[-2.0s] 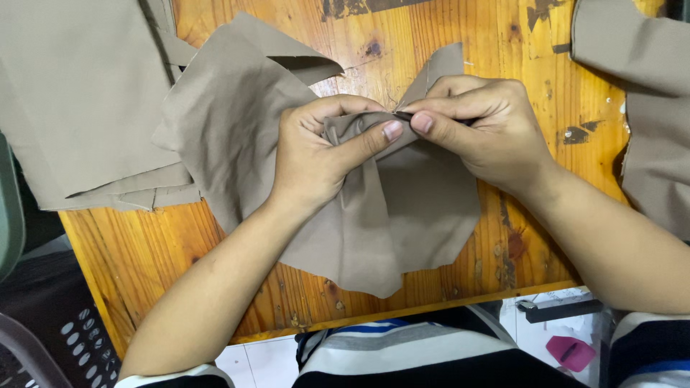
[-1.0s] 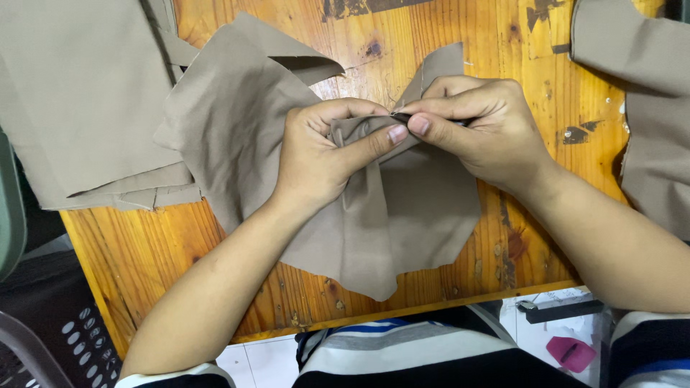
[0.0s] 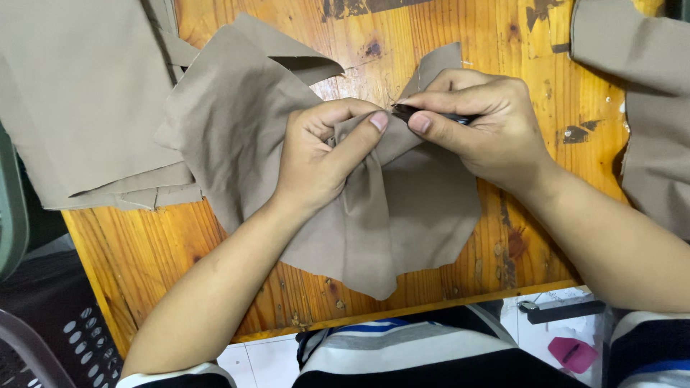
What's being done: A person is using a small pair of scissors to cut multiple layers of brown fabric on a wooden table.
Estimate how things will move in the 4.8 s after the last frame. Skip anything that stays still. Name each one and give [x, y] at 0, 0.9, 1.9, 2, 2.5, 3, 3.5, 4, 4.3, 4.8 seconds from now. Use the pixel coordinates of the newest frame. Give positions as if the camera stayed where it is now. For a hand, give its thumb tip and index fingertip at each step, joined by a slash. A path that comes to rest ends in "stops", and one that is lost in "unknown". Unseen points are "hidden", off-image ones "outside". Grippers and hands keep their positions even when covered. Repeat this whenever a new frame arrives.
crumpled brown fabric piece: [357, 195] [349, 187] [355, 215] [349, 213] [345, 198] stops
small black thread scissors: [428, 114] [479, 100] [509, 131] [513, 129] [510, 104] [470, 114] [448, 118] stops
left hand: [382, 117]/[391, 124] [349, 100]/[363, 103] [431, 155]/[416, 85] [419, 160]/[409, 132] [397, 133]/[400, 127] [407, 143]/[398, 126] [401, 133]/[402, 125] [404, 133]/[406, 125] [403, 133]/[405, 122] [394, 129]/[400, 122]
right hand: [409, 122]/[402, 100] [428, 144]/[428, 119] [438, 173]/[430, 160] [442, 167]/[439, 157] [446, 136]/[454, 136] [422, 139]/[421, 141] [419, 126]/[412, 90] [416, 129]/[412, 112] [417, 127]/[415, 114] [419, 129]/[416, 104]

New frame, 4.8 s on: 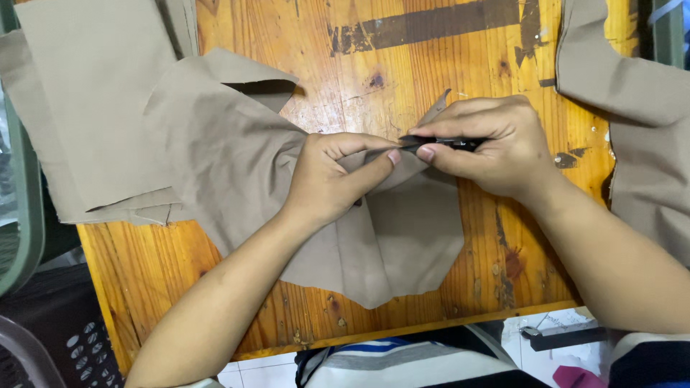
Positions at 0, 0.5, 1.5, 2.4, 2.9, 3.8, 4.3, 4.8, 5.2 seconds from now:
small black thread scissors: [444, 142] [439, 146] [473, 125] [464, 147] [465, 123] [451, 140] [444, 145] [443, 145] [452, 135]
left hand: [395, 154]/[401, 147] [397, 154]/[406, 147] [408, 170]/[398, 162] [412, 167]/[403, 162] [411, 166]/[402, 161] [402, 154]/[406, 150] stops
right hand: [418, 154]/[416, 132] [414, 154]/[411, 138] [441, 140]/[430, 100] [406, 175]/[404, 146] [421, 134]/[420, 137] [427, 152]/[419, 134] [421, 158]/[412, 140] [422, 158]/[412, 140] [431, 143]/[423, 136]

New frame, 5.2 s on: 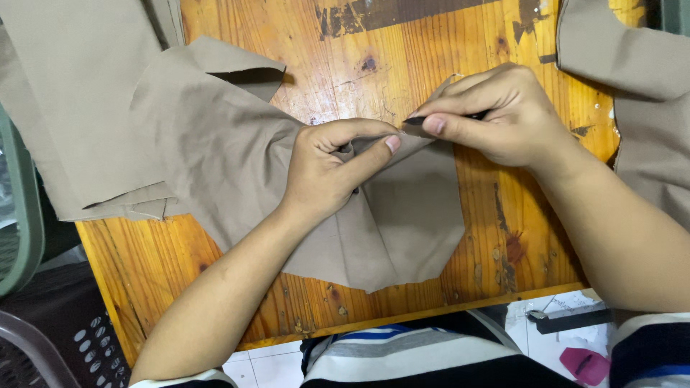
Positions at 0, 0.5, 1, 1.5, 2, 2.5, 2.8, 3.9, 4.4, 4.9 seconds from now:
small black thread scissors: [446, 117] [445, 125] [454, 114] [450, 115] [457, 98] [454, 119] [447, 125] [457, 117] [462, 95] [465, 97]
left hand: [395, 140]/[403, 135] [398, 142]/[393, 134] [405, 148]/[400, 140] [406, 148]/[396, 137] [402, 149]/[372, 145] [398, 142]/[373, 144] [399, 143]/[373, 143] [390, 136]/[363, 140] [398, 139]/[369, 146] [406, 150]/[347, 145]
right hand: [425, 127]/[416, 119] [422, 139]/[412, 121] [405, 134]/[405, 129] [405, 137]/[404, 137] [425, 114]/[415, 112] [430, 133]/[417, 113] [425, 140]/[413, 121] [430, 164]/[413, 113] [421, 110]/[422, 113] [450, 100]/[427, 89]

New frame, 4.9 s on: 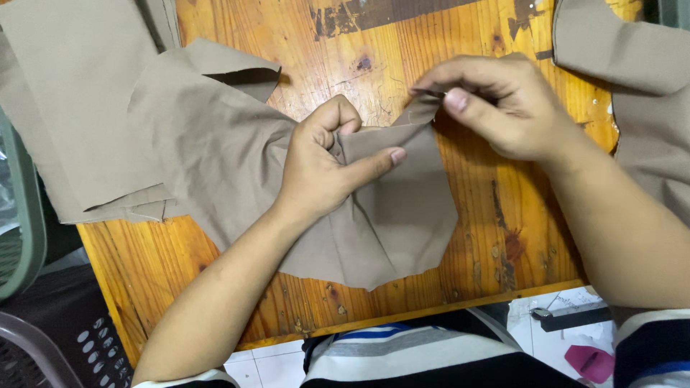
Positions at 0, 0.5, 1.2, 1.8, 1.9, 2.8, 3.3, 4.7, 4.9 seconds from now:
small black thread scissors: [458, 95] [454, 120] [452, 122] [483, 94] [474, 103] [475, 95] [458, 123] [428, 116] [441, 102]
left hand: [399, 149]/[340, 145] [394, 147]/[343, 146] [395, 146]/[342, 147] [389, 139]/[340, 141] [386, 139]/[338, 141] [385, 136]/[339, 141] [372, 120]/[387, 112] [414, 169]/[383, 151] [413, 170]/[383, 150]
right hand: [443, 98]/[420, 87] [433, 139]/[427, 113] [428, 143]/[424, 122] [464, 136]/[433, 70] [435, 150]/[423, 105] [438, 107]/[420, 84] [419, 142]/[419, 142] [392, 149]/[403, 151] [403, 132]/[408, 137]

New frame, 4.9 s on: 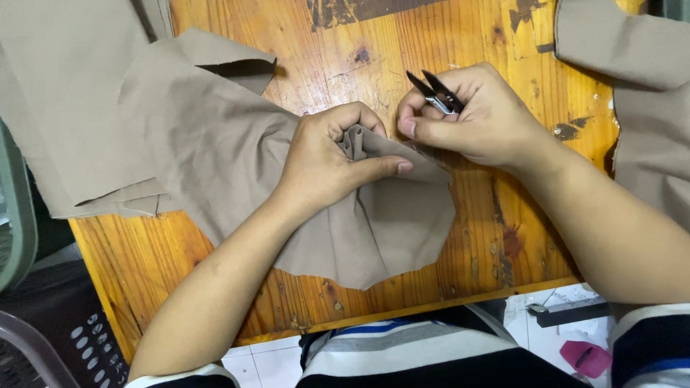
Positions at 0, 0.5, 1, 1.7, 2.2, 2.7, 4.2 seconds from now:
small black thread scissors: [438, 95] [442, 91] [430, 107] [470, 84] [441, 124] [442, 100] [430, 137]
left hand: [409, 164]/[378, 144] [410, 163]/[379, 145] [410, 163]/[381, 145] [408, 162]/[379, 146] [407, 162]/[390, 154] [400, 151]/[398, 145] [389, 134]/[390, 143]
right hand: [399, 125]/[404, 130] [403, 122]/[405, 125] [404, 138]/[396, 138] [441, 111]/[436, 112] [405, 168]/[409, 161] [399, 126]/[401, 129] [417, 152]/[407, 142]

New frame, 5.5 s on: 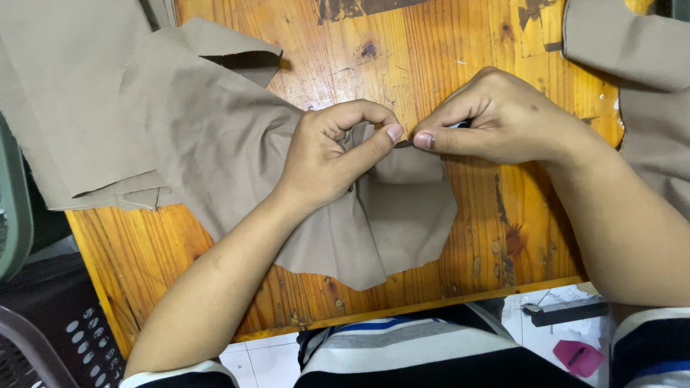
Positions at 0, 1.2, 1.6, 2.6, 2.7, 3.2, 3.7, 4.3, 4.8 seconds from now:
crumpled brown fabric piece: [346, 207] [346, 199] [345, 194] [366, 174] [367, 172] [367, 173] [376, 165] stops
small black thread scissors: [431, 136] [482, 69] [484, 48] [543, 13] [518, 33] [523, 18] [534, 4] [470, 56] [465, 55]
left hand: [397, 129]/[398, 135] [367, 96]/[369, 107] [358, 94]/[358, 104] [433, 86]/[426, 69] [432, 88]/[425, 73] [432, 86]/[425, 87] [453, 67]/[399, 97] [443, 53]/[445, 52] [446, 53]/[439, 72]
right hand: [419, 146]/[408, 141] [446, 90]/[450, 93] [443, 67]/[442, 71] [511, 14]/[492, 44] [462, 67]/[469, 54] [462, 53]/[464, 41] [506, 12]/[475, 28] [462, 68]/[448, 42] [462, 63]/[453, 41]

